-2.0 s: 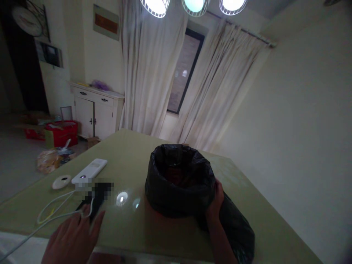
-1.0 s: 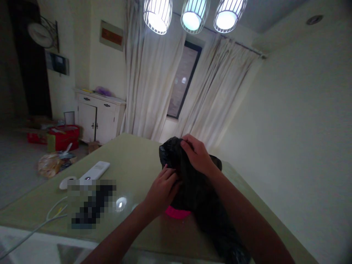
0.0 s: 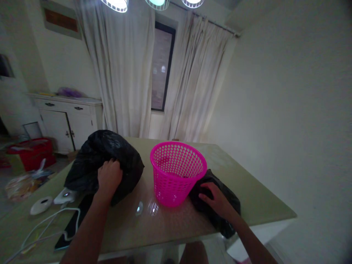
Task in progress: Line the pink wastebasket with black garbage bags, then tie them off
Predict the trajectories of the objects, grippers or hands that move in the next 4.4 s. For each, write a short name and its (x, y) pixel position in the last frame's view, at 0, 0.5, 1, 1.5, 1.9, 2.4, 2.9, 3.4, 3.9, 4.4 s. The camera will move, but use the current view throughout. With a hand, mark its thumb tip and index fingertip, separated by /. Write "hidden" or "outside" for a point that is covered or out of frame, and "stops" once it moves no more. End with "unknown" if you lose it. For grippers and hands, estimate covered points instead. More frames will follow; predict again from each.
open black garbage bag: (106, 163) (119, 162) stops
black garbage bag with trash: (216, 202) (236, 182) (204, 141) (177, 161) (179, 164) (184, 157) (191, 160) (178, 176) (174, 169) (170, 171)
left hand: (117, 167)/(119, 167) (165, 167)/(169, 167) (173, 171)/(174, 176) (160, 147)/(156, 150) (175, 151)/(173, 146) (162, 137)/(156, 142) (164, 146)/(158, 134) (153, 194)/(143, 160) (142, 170)/(141, 152) (140, 158)/(141, 152)
right hand: (201, 193)/(201, 186) (245, 167)/(247, 165) (212, 115)/(219, 111) (180, 146)/(179, 150) (186, 155)/(185, 154) (198, 142)/(196, 143) (228, 154)/(233, 144) (201, 181)/(200, 159) (183, 152)/(182, 139) (184, 161)/(175, 156)

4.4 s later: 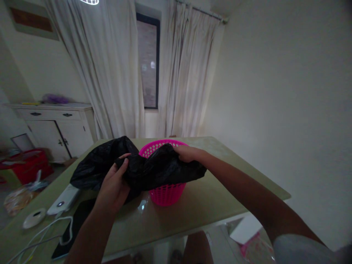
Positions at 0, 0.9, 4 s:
black garbage bag with trash: (162, 169) (164, 173) (170, 170)
left hand: (130, 159)/(130, 154) (130, 156)/(130, 159) (150, 167)/(151, 169)
right hand: (178, 157)/(169, 153) (187, 152)/(186, 148) (186, 167)/(183, 169)

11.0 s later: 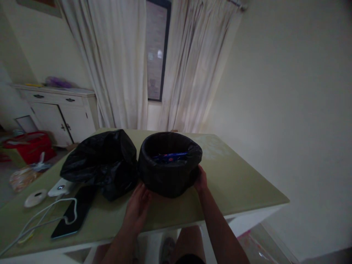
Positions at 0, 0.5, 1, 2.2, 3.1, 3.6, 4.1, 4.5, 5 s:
black garbage bag with trash: (169, 164) (171, 159) (167, 155) (179, 142) (184, 150) (181, 153) (179, 151) (179, 153) (178, 156)
left hand: (145, 188)/(143, 184) (139, 160)/(140, 164) (144, 157)/(140, 153) (147, 138)/(132, 125) (150, 156)/(150, 135) (157, 133)/(154, 145) (143, 126)/(170, 135) (178, 142)/(174, 129) (174, 131)/(174, 132)
right hand: (195, 162)/(189, 163) (200, 148)/(198, 146) (186, 142)/(184, 140) (229, 117)/(232, 114) (162, 152)/(156, 152) (199, 140)/(200, 134) (189, 136)/(184, 128) (160, 130)/(163, 120) (165, 145)/(158, 124)

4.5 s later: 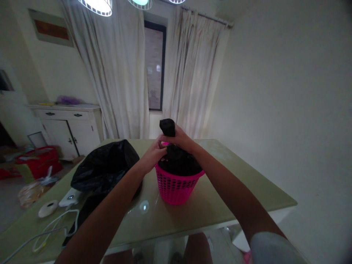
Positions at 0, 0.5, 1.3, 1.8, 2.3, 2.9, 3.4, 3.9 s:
open black garbage bag: (106, 167) (106, 167) (106, 167) (106, 167) (106, 167) (106, 167) (106, 170) (102, 152)
black garbage bag with trash: (179, 158) (176, 161) (176, 160) (173, 159) (174, 162) (175, 156) (235, 131) (223, 178)
left hand: (176, 148)/(173, 137) (173, 138)/(174, 139) (168, 145)/(174, 143) (170, 136)/(168, 143) (148, 141)/(145, 150) (179, 176)/(176, 177) (131, 189)/(130, 185) (75, 147)/(90, 141)
right hand: (160, 138)/(163, 129) (166, 151)/(159, 132) (168, 147)/(168, 150) (168, 152)/(167, 139) (195, 161)/(190, 161) (183, 138)/(181, 138) (266, 127)/(268, 126) (218, 175)/(221, 171)

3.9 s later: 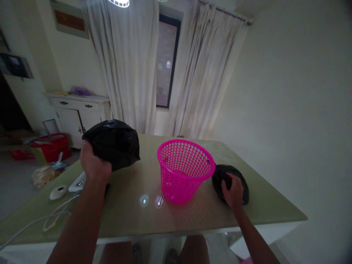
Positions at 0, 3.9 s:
open black garbage bag: (112, 144) (196, 158)
black garbage bag with trash: (230, 183) (232, 202)
left hand: (87, 137)/(101, 133) (157, 142)/(158, 144)
right hand: (223, 179)/(227, 175) (222, 148)/(213, 150)

